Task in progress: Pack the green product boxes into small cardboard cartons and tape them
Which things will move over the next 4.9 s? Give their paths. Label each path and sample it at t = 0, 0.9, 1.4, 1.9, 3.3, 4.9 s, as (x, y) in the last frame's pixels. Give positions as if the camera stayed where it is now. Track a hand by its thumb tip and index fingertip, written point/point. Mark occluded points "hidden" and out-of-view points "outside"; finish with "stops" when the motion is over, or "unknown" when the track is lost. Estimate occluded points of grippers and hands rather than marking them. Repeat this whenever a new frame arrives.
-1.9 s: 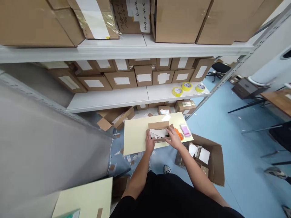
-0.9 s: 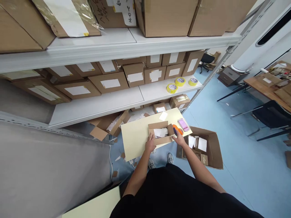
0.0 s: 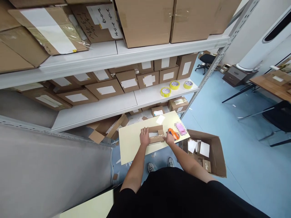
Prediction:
orange and blue tape dispenser: (174, 134) (174, 134) hidden hidden (158, 134) (157, 135)
left hand: (150, 138)/(147, 128) (152, 144)/(149, 137) (151, 146)/(148, 138) (153, 147)/(148, 138) (151, 130)/(152, 131) (145, 142)/(144, 141)
right hand: (164, 138)/(166, 134) (167, 133)/(167, 127) unknown

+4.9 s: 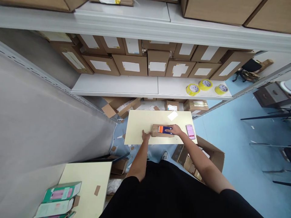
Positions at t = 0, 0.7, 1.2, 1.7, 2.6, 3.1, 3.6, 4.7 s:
small cardboard carton: (162, 131) (163, 130) (160, 130) (149, 129) (164, 131) (152, 131) (162, 132) (151, 130)
orange and blue tape dispenser: (165, 130) (173, 129) (179, 131) (152, 126) (180, 134) (152, 128) (160, 130) (152, 126)
left hand: (152, 131)/(149, 130) (154, 128)/(154, 130) (149, 128)/(150, 130) (144, 122)/(144, 123) (157, 125)/(157, 125) (144, 123)/(144, 123) (155, 127)/(155, 128) (146, 122)/(147, 123)
right hand: (165, 130)/(167, 130) (172, 130)/(176, 128) (176, 130)/(182, 131) (151, 126)/(157, 126) (178, 134)/(184, 136) (151, 127)/(157, 128) (159, 130)/(165, 129) (152, 126)/(159, 127)

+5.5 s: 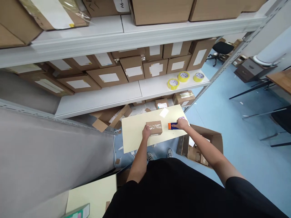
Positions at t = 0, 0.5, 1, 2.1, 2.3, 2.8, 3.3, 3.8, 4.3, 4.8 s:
small cardboard carton: (154, 128) (154, 129) (153, 128) (150, 121) (150, 121) (149, 127) stops
orange and blue tape dispenser: (173, 126) (167, 128) (174, 126) stops
white adhesive label: (164, 113) (164, 113) (164, 113) (164, 113) (164, 113) (166, 113) (164, 115) (168, 112) (176, 113) (178, 111)
left hand: (147, 124)/(149, 125) (147, 125)/(148, 125) (147, 124)/(148, 125) (151, 133)/(150, 127) (152, 135)/(151, 126) (148, 140)/(150, 131) (148, 137)/(150, 131) (158, 119)/(160, 115) (170, 113)/(168, 112) (171, 111)/(168, 109)
right hand: (171, 125)/(177, 124) (167, 128)/(169, 128) (171, 129)/(170, 125) (157, 126)/(157, 122) (161, 120)/(162, 116) (164, 116)/(165, 113) (166, 115)/(168, 111) (171, 114)/(171, 116) (178, 111)/(178, 115) (181, 111)/(181, 112)

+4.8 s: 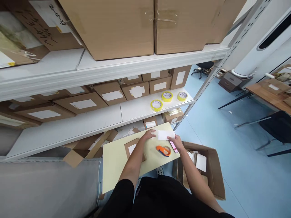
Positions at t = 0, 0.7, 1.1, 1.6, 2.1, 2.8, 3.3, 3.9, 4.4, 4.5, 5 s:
white adhesive label: (165, 135) (121, 150) (122, 151) (129, 152) (129, 153) (81, 161) (52, 190) (114, 157) (135, 155) (138, 155) (140, 155)
white label backing paper: hidden hidden hidden hidden hidden (119, 152) (79, 152) hidden hidden hidden hidden
left hand: (157, 135)/(156, 132) (126, 155)/(126, 151) (126, 155)/(127, 151) (130, 153)/(125, 149) (121, 155)/(130, 153) (74, 166)/(82, 166) (47, 196)/(57, 190) (116, 168)/(114, 164) (134, 160)/(131, 162) (136, 160)/(134, 162) (137, 161)/(137, 161)
right hand: (168, 137)/(168, 137) (132, 153)/(133, 151) (133, 157)/(134, 156) (135, 156)/(136, 156) (132, 154)/(133, 155) (121, 151)/(126, 149) (82, 152)/(85, 149) (113, 160)/(117, 160) (139, 157)/(141, 157) (141, 157)/(143, 155) (144, 157)/(145, 151)

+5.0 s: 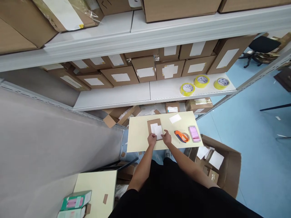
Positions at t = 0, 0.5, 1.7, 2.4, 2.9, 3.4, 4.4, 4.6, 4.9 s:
small cardboard carton: (156, 129) (156, 129) (151, 126) (197, 136) (229, 170) (226, 174) (221, 179) stops
left hand: (155, 136)/(155, 137) (156, 136)/(156, 136) (146, 133)/(144, 127) (202, 146)/(202, 138) (249, 181)/(241, 165) (248, 163)/(244, 152) (163, 135)/(161, 128) (165, 140)/(163, 133) (165, 144)/(162, 138)
right hand: (162, 135)/(163, 131) (162, 135)/(165, 132) (151, 134)/(152, 131) (207, 152)/(208, 148) (277, 207)/(285, 209) (267, 177)/(274, 173) (182, 136)/(183, 132) (183, 137)/(183, 135) (178, 138)/(180, 137)

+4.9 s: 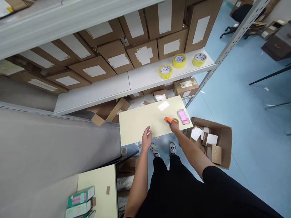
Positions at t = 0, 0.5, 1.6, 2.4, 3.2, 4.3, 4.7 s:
orange and blue tape dispenser: (170, 121) (165, 117) (144, 122) (144, 121) (145, 117) (150, 97) (146, 105)
left hand: (152, 131)/(150, 127) (150, 116)/(151, 113) (125, 119)/(130, 125) (124, 121)/(129, 124) (117, 114)/(125, 117) (112, 108)/(114, 100) (117, 98)/(122, 105)
right hand: (168, 125)/(170, 123) (164, 124)/(164, 118) (133, 135)/(137, 131) (132, 136)/(134, 128) (132, 130)/(135, 122) (143, 106)/(145, 99) (142, 108)/(143, 108)

